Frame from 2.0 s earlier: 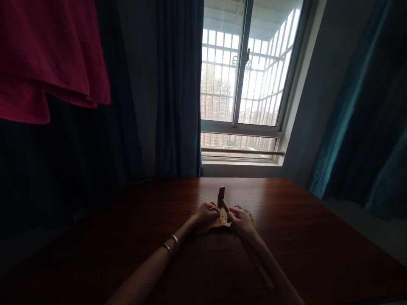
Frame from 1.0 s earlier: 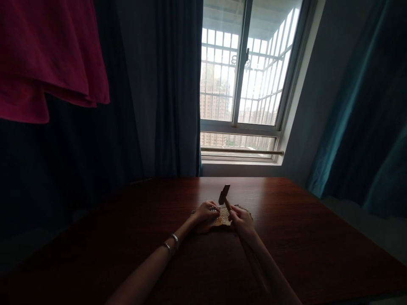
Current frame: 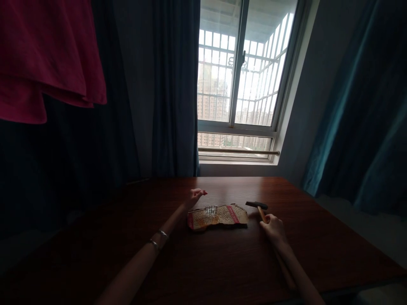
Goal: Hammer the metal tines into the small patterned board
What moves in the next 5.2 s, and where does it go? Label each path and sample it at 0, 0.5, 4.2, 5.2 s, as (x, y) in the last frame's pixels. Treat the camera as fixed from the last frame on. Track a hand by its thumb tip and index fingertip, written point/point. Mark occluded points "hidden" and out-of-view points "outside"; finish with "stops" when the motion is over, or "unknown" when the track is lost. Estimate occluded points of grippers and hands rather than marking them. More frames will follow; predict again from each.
wooden-handled hammer: (263, 216) (262, 216) (266, 225) (266, 225)
thin metal tine: hidden hidden (201, 207) (226, 205)
left hand: (205, 191)/(207, 195) (178, 202)/(179, 205) (201, 211)/(200, 212) (207, 217)/(205, 204)

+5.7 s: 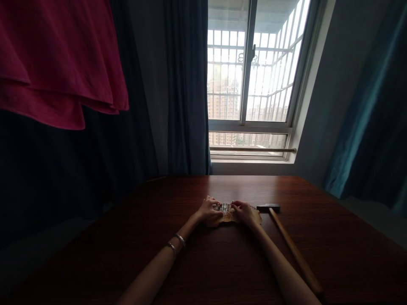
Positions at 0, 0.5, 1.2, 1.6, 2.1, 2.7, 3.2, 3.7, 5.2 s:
wooden-handled hammer: (280, 225) (280, 225) (280, 225) (280, 225) (280, 225) (275, 217) (265, 196) (239, 199) (246, 198)
left hand: (223, 215)/(222, 206) (226, 211)/(226, 207) (221, 211)/(222, 208) (221, 212)/(221, 208) (219, 217)/(219, 204) (222, 225)/(220, 205) (223, 223)/(220, 206) (223, 223)/(220, 205) (229, 209)/(227, 206)
right hand: (232, 204)/(230, 206) (232, 205)/(229, 208) (232, 207)/(230, 209) (232, 207)/(230, 208) (252, 202)/(250, 198) (279, 224)/(279, 226) (266, 200)/(263, 204) (239, 200)/(236, 201) (248, 202)/(245, 198)

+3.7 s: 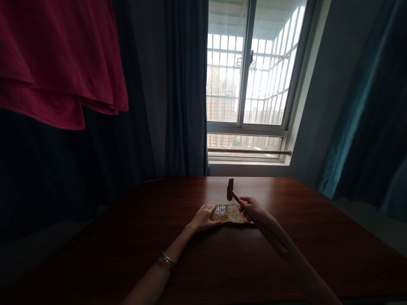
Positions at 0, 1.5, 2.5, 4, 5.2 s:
left hand: (221, 224)/(218, 206) (227, 210)/(225, 207) (229, 208)/(228, 206) stops
right hand: (238, 201)/(234, 201) (246, 202)/(243, 199) (247, 206)/(243, 202) (239, 205)/(234, 204) (240, 207)/(236, 204)

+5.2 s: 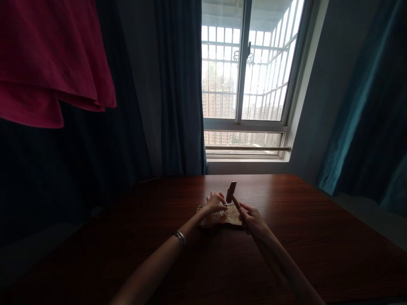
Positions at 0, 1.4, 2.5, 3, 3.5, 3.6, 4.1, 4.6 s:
wooden-handled hammer: (237, 203) (235, 204) (236, 206) (236, 205) (237, 205) (236, 206) (236, 206) (246, 208)
left hand: (229, 209)/(227, 206) (229, 209)/(227, 207) (230, 209)/(227, 208) (229, 209)/(227, 208) (229, 209)/(226, 208) (229, 209)/(226, 209) (229, 210)/(226, 209) (222, 208)/(221, 200)
right hand: (238, 208)/(234, 204) (235, 209)/(231, 204) (236, 209)/(232, 205) (237, 209)/(233, 204) (237, 209)/(234, 204) (236, 210)/(233, 205) (237, 210)/(233, 205) (249, 214)/(246, 208)

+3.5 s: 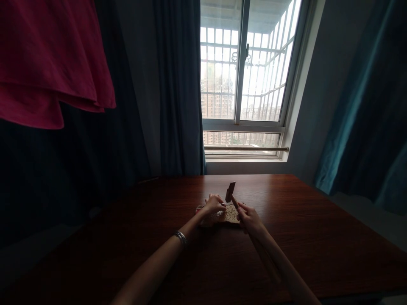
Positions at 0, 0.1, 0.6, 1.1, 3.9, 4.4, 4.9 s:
wooden-handled hammer: (236, 204) (235, 205) (236, 205) (245, 207) (159, 246) (162, 244) (154, 251)
left hand: (228, 209)/(225, 208) (228, 208)/(225, 208) (229, 209)/(226, 208) (221, 208)/(220, 200) unknown
right hand: (236, 208)/(233, 204) (236, 209)/(232, 204) (236, 209)/(232, 205) (248, 213)/(245, 206) (149, 288)/(160, 249) (151, 278)/(162, 245) (237, 220)/(236, 219)

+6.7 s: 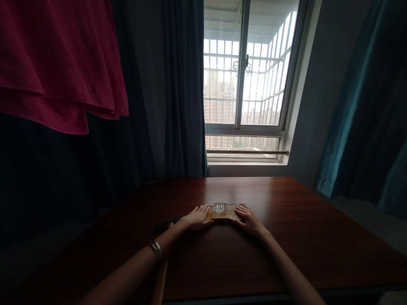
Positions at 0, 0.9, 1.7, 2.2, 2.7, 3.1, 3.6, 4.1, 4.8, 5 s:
wooden-handled hammer: (170, 226) (169, 242) (187, 201) (230, 199) (222, 201) (221, 201) (221, 204) (222, 204) (225, 202) (226, 203)
left hand: (214, 221)/(210, 207) (183, 230)/(177, 229) (193, 196)/(188, 201) (216, 213)/(214, 204) (221, 209)/(220, 206) stops
right hand: (235, 221)/(234, 209) (176, 269)/(181, 264) (182, 239)/(185, 222) (235, 209)/(237, 215) (228, 214)/(230, 219) (229, 214)/(230, 219) (229, 216)/(229, 221) (228, 217)/(230, 222) (231, 216)/(231, 221) (232, 215)/(232, 218)

